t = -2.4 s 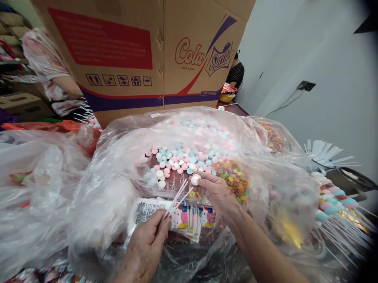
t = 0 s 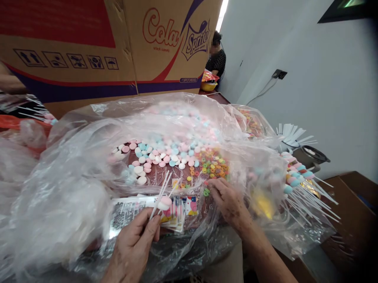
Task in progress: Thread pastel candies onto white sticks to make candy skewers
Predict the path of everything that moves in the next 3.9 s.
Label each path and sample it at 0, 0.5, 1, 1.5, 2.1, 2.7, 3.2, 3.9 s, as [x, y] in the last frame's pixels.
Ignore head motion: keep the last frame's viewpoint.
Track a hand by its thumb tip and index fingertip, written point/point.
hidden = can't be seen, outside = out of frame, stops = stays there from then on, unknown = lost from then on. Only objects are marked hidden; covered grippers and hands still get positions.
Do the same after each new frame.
bunch of white sticks: [160, 197] [161, 199] [163, 199] [163, 201] [181, 204] [176, 203] [155, 201] [150, 198]
white skewer stick: [167, 200] [169, 201] [171, 202] [171, 203] [186, 208] [183, 207] [165, 201] [159, 200]
pink and white round candy: [165, 204] [165, 206] [167, 207] [168, 209] [181, 214] [177, 214] [159, 210] [153, 209]
green gummy ring: [206, 192] [206, 192] [206, 192] [204, 192] [200, 191] [183, 206] [164, 201] [158, 200]
left hand: [159, 215]/[158, 235] [158, 219]/[161, 234] [160, 220]/[162, 236] [160, 223]/[161, 237] [170, 226]/[175, 232] [169, 223]/[173, 237] [153, 221]/[153, 241] [147, 220]/[148, 240]
right hand: [212, 187]/[206, 188] [210, 191]/[204, 192] [211, 195]/[207, 199] [209, 195]/[203, 199] [202, 193]/[202, 188] [187, 200]/[187, 179] [187, 169]/[181, 168] [178, 157]/[174, 157]

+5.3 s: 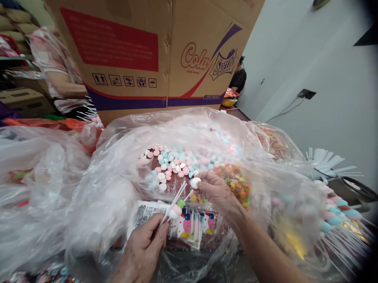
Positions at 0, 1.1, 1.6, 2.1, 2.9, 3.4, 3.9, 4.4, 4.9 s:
bunch of white sticks: [174, 203] [178, 202] [177, 201] [175, 198] [179, 205] [181, 207] [188, 206] [189, 211] [173, 205]
white skewer stick: [181, 204] [184, 203] [184, 205] [182, 200] [185, 211] [187, 210] [191, 210] [192, 219] [179, 211]
pink and white round candy: [175, 212] [180, 212] [179, 213] [179, 208] [181, 218] [182, 218] [186, 218] [187, 225] [174, 218]
green gummy ring: [181, 204] [184, 203] [184, 205] [182, 200] [185, 211] [187, 210] [191, 210] [192, 219] [179, 211]
white and pale blue round candy: [196, 183] [194, 189] [191, 198] [186, 194] [190, 204] [192, 205] [197, 205] [197, 215] [184, 206]
orange gummy ring: hidden hidden hidden hidden hidden hidden [208, 194] [202, 211] [189, 199]
left hand: [168, 222]/[164, 241] [171, 224]/[174, 238] [174, 224]/[175, 240] [175, 219]/[175, 238] [176, 227]/[175, 247] [176, 228]/[176, 244] [180, 226]/[181, 238] [179, 230]/[176, 250] [168, 227]/[166, 248]
right hand: [196, 183]/[196, 181] [194, 190]/[188, 183] [194, 203]/[183, 192] [209, 190]/[200, 183] [215, 186]/[211, 189] [212, 190]/[208, 192] [208, 194]/[208, 192] [202, 214]/[201, 209] [193, 178]/[188, 180]

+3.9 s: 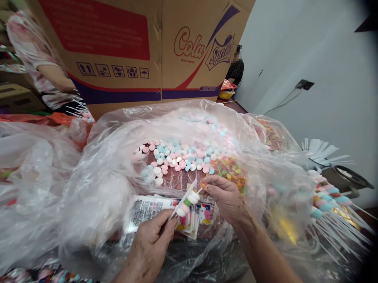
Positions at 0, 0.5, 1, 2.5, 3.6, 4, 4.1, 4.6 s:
bunch of white sticks: [184, 199] [185, 203] [169, 198] [161, 198] [167, 192] [169, 192] stops
white skewer stick: [187, 203] [188, 211] [175, 204] [168, 203] [173, 196] [174, 196] stops
pink and white round candy: [182, 210] [183, 217] [170, 211] [163, 211] [169, 202] [170, 202] [171, 203] [172, 205]
green gummy ring: [187, 203] [188, 211] [175, 204] [168, 203] [173, 196] [174, 196] stops
white and pale blue round candy: [193, 197] [193, 207] [180, 199] [173, 197] [177, 190] [178, 190] stops
orange gummy ring: [204, 186] [197, 203] [185, 192] [178, 190] [182, 184] stops
pink and blue round candy: hidden hidden hidden hidden [190, 174] [189, 176] [188, 177] [186, 181]
left hand: [176, 218]/[177, 229] [175, 222]/[172, 241] [164, 219]/[162, 239] [159, 217]/[158, 236] [162, 212]/[162, 225] [165, 211]/[163, 225] [165, 212]/[164, 225] [166, 214]/[170, 220]
right hand: [204, 186]/[203, 185] [198, 206]/[197, 201] [189, 171]/[184, 173] [189, 172]/[185, 175] [190, 173]/[187, 166] [190, 176]/[187, 168] [189, 177]/[184, 169] [189, 184]/[180, 173]

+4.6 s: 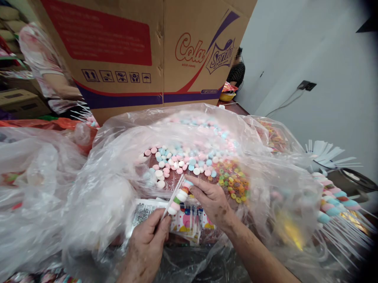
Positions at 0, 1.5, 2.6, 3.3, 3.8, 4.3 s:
bunch of white sticks: [173, 197] hidden [166, 201] [170, 200] stops
white skewer stick: [178, 201] [347, 188] hidden hidden hidden hidden
pink and blue round candy: [188, 184] [329, 179] hidden hidden hidden hidden
right hand: [191, 188]/[182, 177] [344, 181]/[334, 172] [175, 174]/[169, 170] [201, 178]/[197, 181] [202, 183]/[198, 183] [197, 183]/[192, 182]

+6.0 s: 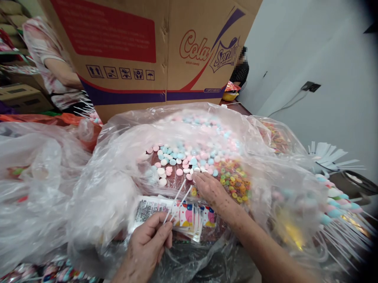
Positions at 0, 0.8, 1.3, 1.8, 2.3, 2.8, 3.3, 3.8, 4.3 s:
bunch of white sticks: [177, 201] [183, 198] [183, 197] [181, 200] [179, 197] [179, 197] [180, 198] [191, 202] [193, 205]
pink round candy: hidden [201, 180] [199, 180] [195, 184] [183, 201] [180, 204] [183, 205] [191, 210] [193, 211]
red gummy ring: hidden hidden hidden hidden hidden hidden hidden [218, 185] [209, 193]
left hand: [175, 219]/[173, 228] [174, 216]/[174, 229] [174, 215]/[174, 228] [173, 217]/[176, 228] [174, 216]/[176, 222] [174, 215]/[176, 228] [176, 217]/[175, 232] [181, 221]/[184, 229] [184, 222]/[186, 232]
right hand: [197, 185]/[189, 180] [201, 178]/[198, 172] [200, 179]/[196, 172] [194, 187]/[189, 178] [184, 204]/[173, 201] [226, 196]/[222, 199] [223, 186]/[220, 191] [218, 188]/[217, 187] [208, 199]/[208, 195]

